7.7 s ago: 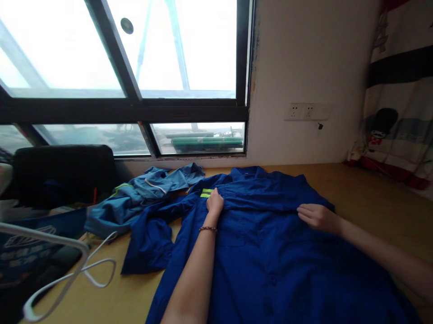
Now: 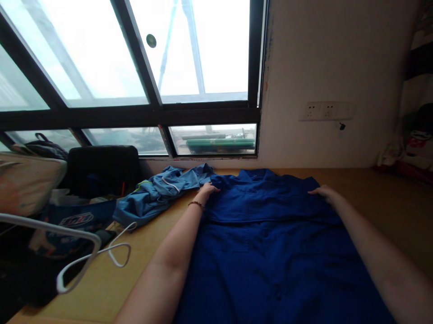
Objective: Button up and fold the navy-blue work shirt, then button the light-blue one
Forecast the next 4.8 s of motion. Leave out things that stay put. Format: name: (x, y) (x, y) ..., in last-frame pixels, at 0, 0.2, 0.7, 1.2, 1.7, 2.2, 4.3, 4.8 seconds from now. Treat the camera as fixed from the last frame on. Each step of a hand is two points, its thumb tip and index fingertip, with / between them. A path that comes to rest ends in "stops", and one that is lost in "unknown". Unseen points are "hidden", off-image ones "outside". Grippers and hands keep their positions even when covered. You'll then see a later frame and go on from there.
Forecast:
navy-blue work shirt: (272, 252) (268, 240) (266, 232) (270, 264) (266, 272) (265, 283) (264, 273) (277, 256)
left hand: (222, 189)/(218, 186) (220, 166)/(216, 164) (204, 160)/(202, 154) (184, 264)/(193, 236) (182, 241)/(187, 233) (168, 281)/(184, 250) (200, 320)/(216, 294) (210, 272)/(223, 257)
right hand: (309, 190)/(314, 187) (312, 169)/(315, 166) (328, 160)/(330, 153) (361, 250)/(361, 221) (344, 245)/(334, 229) (373, 292)/(352, 254) (360, 321)/(336, 280) (353, 317)/(336, 278)

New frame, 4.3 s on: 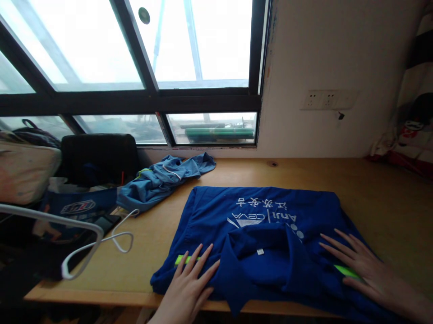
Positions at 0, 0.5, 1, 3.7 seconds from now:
navy-blue work shirt: (265, 243) (276, 230) (311, 242) (358, 218)
left hand: (207, 284)/(221, 263) (214, 246)/(226, 235) (243, 215)/(245, 198) (156, 196)/(154, 197)
right hand: (344, 281)/(327, 250) (339, 279)/(326, 249) (347, 296)/(332, 266) (266, 211)/(263, 211)

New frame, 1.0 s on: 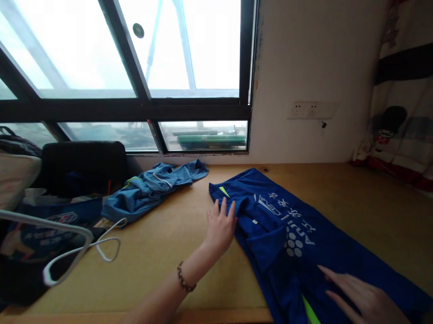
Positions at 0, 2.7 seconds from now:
navy-blue work shirt: (294, 245) (331, 220)
left hand: (234, 222)/(236, 205) (145, 205)/(144, 206)
right hand: (332, 298)/(318, 268) (256, 217)/(253, 217)

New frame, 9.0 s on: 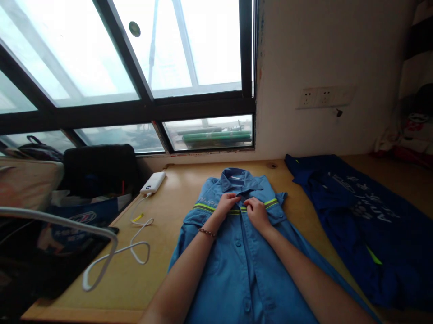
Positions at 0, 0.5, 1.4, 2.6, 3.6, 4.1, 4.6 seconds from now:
light-blue work shirt: (242, 250) (241, 250) (240, 250) (244, 246) (241, 239) stops
left hand: (242, 198)/(236, 203) (240, 197)/(238, 202) (240, 203)/(236, 206) (238, 194)/(236, 194) (234, 194)/(231, 192) (234, 195)/(231, 189) (238, 196)/(235, 188)
right hand: (250, 205)/(244, 206) (243, 210)/(242, 208) (245, 202)/(239, 203) (241, 193)/(238, 191) (237, 195)/(237, 194) (235, 195)/(238, 193) (239, 191)/(242, 198)

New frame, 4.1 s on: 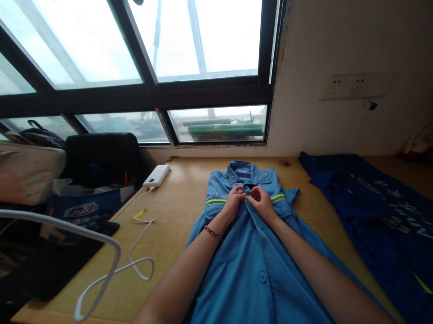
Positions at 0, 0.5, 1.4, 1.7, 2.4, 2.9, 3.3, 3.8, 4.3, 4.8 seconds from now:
light-blue work shirt: (254, 248) (254, 248) (259, 252) (260, 256) stops
left hand: (247, 195)/(244, 188) (252, 197)/(248, 187) (250, 190)/(250, 181) (253, 205)/(253, 195) (256, 220)/(250, 217) (255, 218)/(251, 214) (259, 223)/(253, 219) (258, 220)/(255, 220) (252, 212)/(251, 217) (255, 216)/(252, 216)
right hand: (249, 196)/(251, 193) (252, 191)/(255, 200) (263, 225)/(260, 224) (264, 222)/(265, 228) (262, 206)/(256, 204) (262, 208)/(257, 214) (259, 217)/(257, 221) (257, 216)/(255, 217) stops

